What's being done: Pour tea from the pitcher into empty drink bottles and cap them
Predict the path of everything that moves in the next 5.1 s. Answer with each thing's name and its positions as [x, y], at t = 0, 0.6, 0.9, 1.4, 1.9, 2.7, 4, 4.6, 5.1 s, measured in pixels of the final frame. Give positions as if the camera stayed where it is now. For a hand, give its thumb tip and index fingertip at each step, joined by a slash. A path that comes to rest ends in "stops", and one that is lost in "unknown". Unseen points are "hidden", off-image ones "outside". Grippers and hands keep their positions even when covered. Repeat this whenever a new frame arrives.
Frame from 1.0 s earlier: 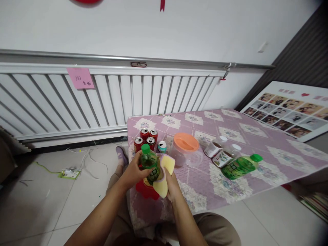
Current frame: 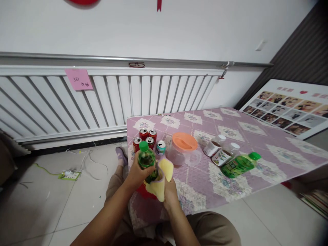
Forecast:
green tea bottle with green cap: [148, 162] [144, 157] [145, 160] [150, 165] [151, 167] [153, 171] hidden [230, 195] [216, 177]
yellow cloth: [160, 180] [154, 181] [159, 179] [159, 179] [155, 173] [180, 178] [183, 181] stops
left hand: [154, 167]/[146, 151] [147, 160]/[142, 151] [148, 161]/[141, 151] [155, 176]/[151, 157] unknown
right hand: [160, 171]/[156, 168] [151, 177]/[153, 167] [158, 171]/[154, 165] [161, 171]/[158, 169] [154, 173]/[159, 157] [174, 184]/[177, 171] unknown

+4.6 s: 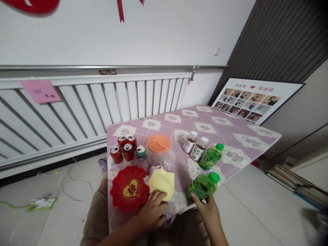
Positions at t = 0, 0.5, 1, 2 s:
green tea bottle with green cap: [202, 187] [192, 172] [192, 172] [191, 155]
right hand: [193, 191]/[197, 189] [185, 178]/[189, 175] [185, 180]/[190, 177] [184, 163]/[192, 159]

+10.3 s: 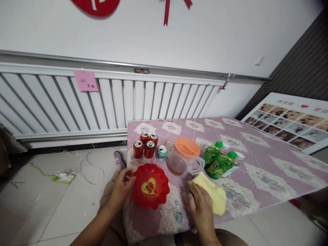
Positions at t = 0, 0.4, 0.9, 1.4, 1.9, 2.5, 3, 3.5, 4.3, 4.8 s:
red drink can: [138, 149] [138, 149] [138, 148] [145, 166] [150, 175] stops
clear pitcher with orange lid: [183, 156] [183, 156] [183, 156] [183, 156] [183, 156] [183, 157] [184, 159] [183, 164] [180, 175] [178, 175]
left hand: [134, 176]/[133, 171] [140, 155]/[132, 144] [142, 152]/[135, 142] [149, 173]/[144, 156] [151, 185]/[149, 167] stops
right hand: [190, 195]/[192, 186] [178, 198]/[179, 190] [178, 197]/[178, 191] [178, 198]/[177, 192] [197, 187]/[197, 181] [197, 159]/[194, 164] [205, 153]/[204, 164] unknown

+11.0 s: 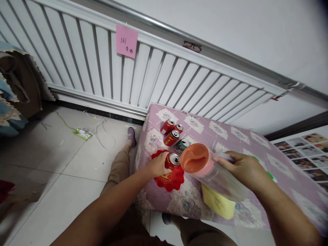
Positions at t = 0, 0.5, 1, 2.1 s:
right hand: [213, 156]/[219, 163] [214, 156]/[219, 163] [215, 156]/[221, 163] [215, 155]/[225, 162]

